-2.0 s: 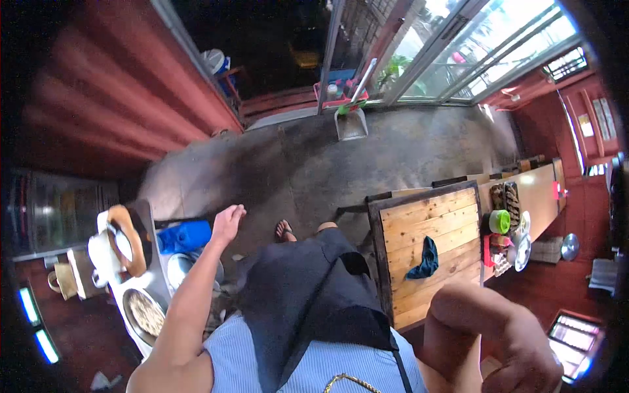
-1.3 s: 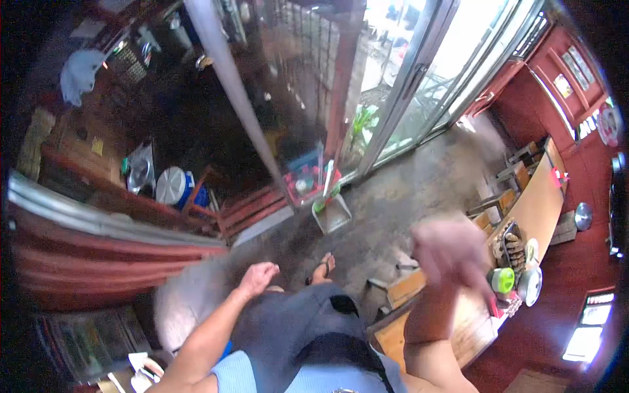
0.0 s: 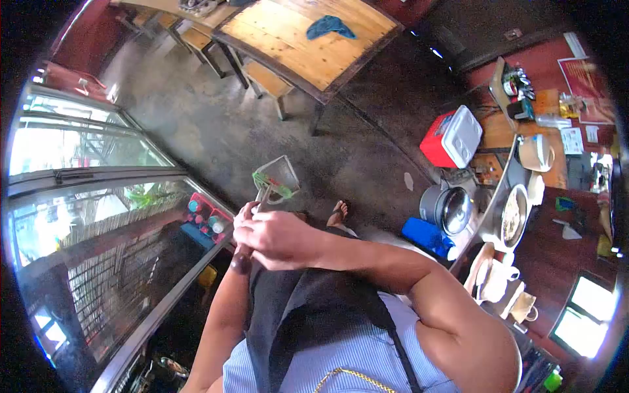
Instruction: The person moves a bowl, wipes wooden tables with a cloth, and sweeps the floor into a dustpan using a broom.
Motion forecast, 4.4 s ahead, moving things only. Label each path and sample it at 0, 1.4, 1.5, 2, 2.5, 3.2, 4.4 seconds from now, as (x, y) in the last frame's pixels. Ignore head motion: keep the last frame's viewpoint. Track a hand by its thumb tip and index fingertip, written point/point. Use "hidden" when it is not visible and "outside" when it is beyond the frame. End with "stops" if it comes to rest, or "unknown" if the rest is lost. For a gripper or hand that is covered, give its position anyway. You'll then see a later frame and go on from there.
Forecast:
green broom with wooden handle: (269, 189) (266, 150) (289, 152) (353, 124) (356, 157) (341, 158) (370, 164)
gray long-handled dustpan: (278, 177) (265, 195) (268, 194) (288, 174) (293, 172) (289, 185) (333, 158)
left hand: (259, 210)/(255, 201) (232, 245)/(231, 246) (231, 243)/(231, 244) (243, 221)/(241, 224) (248, 216)/(246, 217) (247, 225)/(244, 226) (310, 164)/(307, 161)
right hand: (256, 250)/(249, 236) (293, 178)/(295, 181) (325, 186)/(329, 189) (383, 192)/(381, 183) (387, 211)/(385, 204) (390, 212)/(383, 203) (374, 227)/(375, 226)

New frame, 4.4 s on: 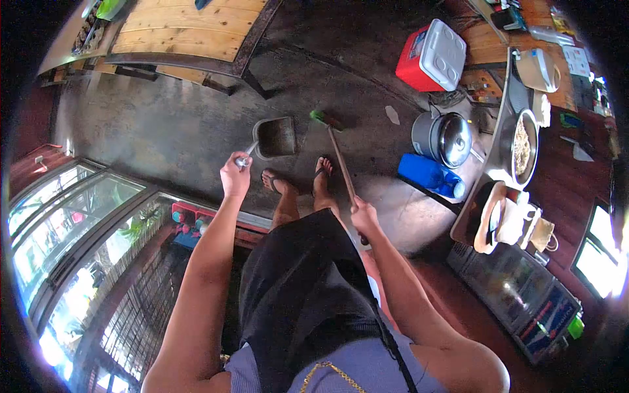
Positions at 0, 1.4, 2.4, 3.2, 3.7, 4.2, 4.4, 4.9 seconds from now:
green broom with wooden handle: (328, 125) (313, 166) (386, 125) (409, 129) (369, 62) (316, 50) (369, 88) (396, 131)
gray long-handled dustpan: (274, 138) (280, 154) (296, 149) (356, 125) (358, 115) (337, 90) (332, 84) (357, 88)
left hand: (249, 156)/(244, 154) (255, 175)/(256, 170) (263, 161)/(260, 157) (333, 137)/(332, 131) (323, 133)/(320, 128) (291, 125)/(287, 120) (283, 116)/(281, 111) (297, 91)/(297, 84)
right hand: (352, 202)/(354, 199) (314, 230)/(313, 220) (381, 201)/(384, 195) (395, 199)/(397, 188) (389, 153)/(390, 137) (372, 108)/(364, 102) (420, 158)/(414, 146) (404, 210)/(403, 200)

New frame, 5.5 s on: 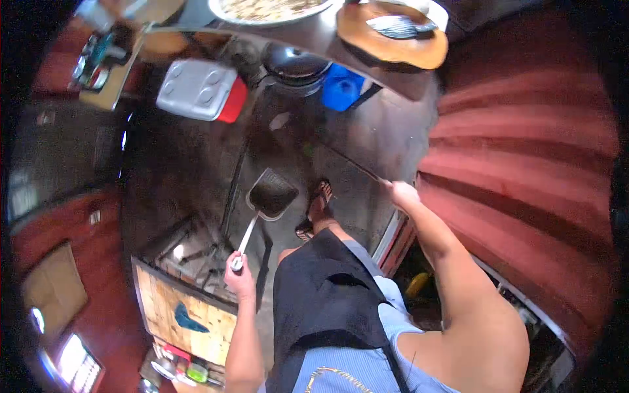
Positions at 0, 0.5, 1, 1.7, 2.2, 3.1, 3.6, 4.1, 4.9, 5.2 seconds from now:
green broom with wooden handle: (317, 142) (414, 110) (388, 141) (423, 185) (357, 149) (424, 126) (360, 133) (429, 160) (395, 189) (393, 197)
gray long-handled dustpan: (271, 195) (329, 145) (339, 129) (361, 143) (354, 133) (354, 125) (354, 121) (372, 138) (377, 158) (374, 160)
left hand: (244, 253)/(239, 251) (267, 182)/(262, 178) (281, 130)/(278, 125) (328, 131)/(327, 126) (330, 124)/(330, 119) (318, 109)/(318, 105) (322, 112)/(320, 107) (337, 125)/(337, 121) (351, 141)/(352, 137) (347, 140)/(349, 137)
right hand: (391, 190)/(382, 181) (418, 169)/(417, 165) (377, 223)/(381, 212) (380, 244)/(381, 242) (309, 212)/(320, 208) (379, 170)/(390, 165) (321, 207)/(332, 197) (389, 193)/(400, 189) (336, 224)/(343, 223) (324, 237)/(327, 239)

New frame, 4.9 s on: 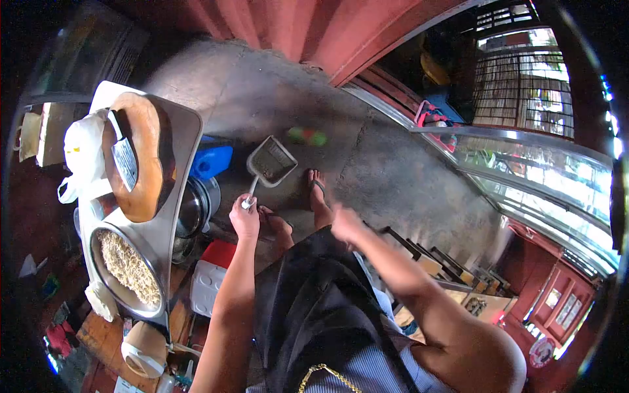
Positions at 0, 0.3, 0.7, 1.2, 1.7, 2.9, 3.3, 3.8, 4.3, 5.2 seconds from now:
green broom with wooden handle: (308, 139) (316, 144) (294, 188) (385, 193) (363, 215) (351, 241) (391, 243) (491, 279) (527, 253) (548, 209)
gray long-handled dustpan: (271, 162) (273, 171) (280, 187) (304, 200) (315, 215) (335, 241) (341, 243) (430, 240) (485, 231) (517, 182)
left hand: (253, 196)/(249, 194) (252, 204)/(248, 201) (259, 208)/(255, 203) (277, 216)/(274, 210) (284, 229)/(283, 224) (312, 256)/(315, 250) (304, 244)/(303, 240) (433, 225)/(438, 221) (492, 227)/(496, 219) (516, 197)/(522, 192)
right hand: (338, 219)/(339, 205) (350, 233)/(352, 225) (316, 261)/(317, 249) (365, 243)/(367, 246) (344, 284)/(349, 278) (336, 297)/(336, 294) (384, 314)/(384, 304) (499, 295)/(499, 285) (524, 258)/(527, 253) (548, 207)/(548, 206)

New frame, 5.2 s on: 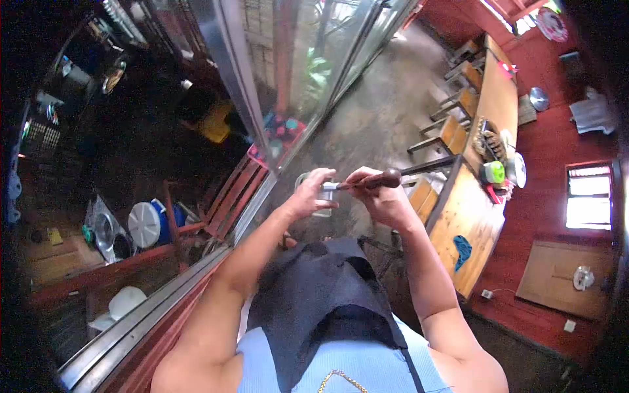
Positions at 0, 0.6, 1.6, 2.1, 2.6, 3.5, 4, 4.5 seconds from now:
green broom with wooden handle: (356, 184) (291, 166) stops
gray long-handled dustpan: (314, 196) (297, 173) (302, 179) stops
dark blue cloth: (463, 250) (463, 250) (463, 250) (459, 240) (426, 192) (331, 111) (320, 117) (302, 126)
left hand: (335, 202)/(333, 176) (250, 259)/(245, 250) (322, 223)/(317, 215) (343, 272)/(334, 265) (320, 305)/(313, 301) (232, 281)/(229, 276) (254, 286)/(248, 281) (253, 302)/(249, 299)
right hand: (351, 187)/(350, 183) (303, 143)/(306, 139) (453, 248)/(452, 247) (455, 235)/(456, 235) (427, 191)/(428, 187) (335, 58)/(331, 64) (305, 62)/(311, 69) (309, 96)/(309, 104)

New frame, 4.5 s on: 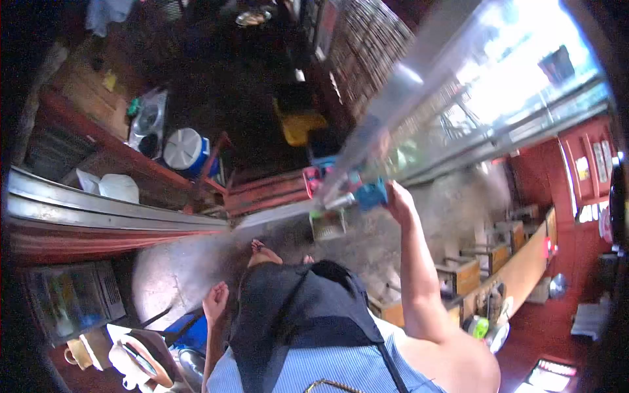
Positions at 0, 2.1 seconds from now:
left hand: (225, 287)/(223, 281) (207, 120)/(207, 120)
right hand: (393, 177)/(387, 182) (299, 147)/(300, 151)

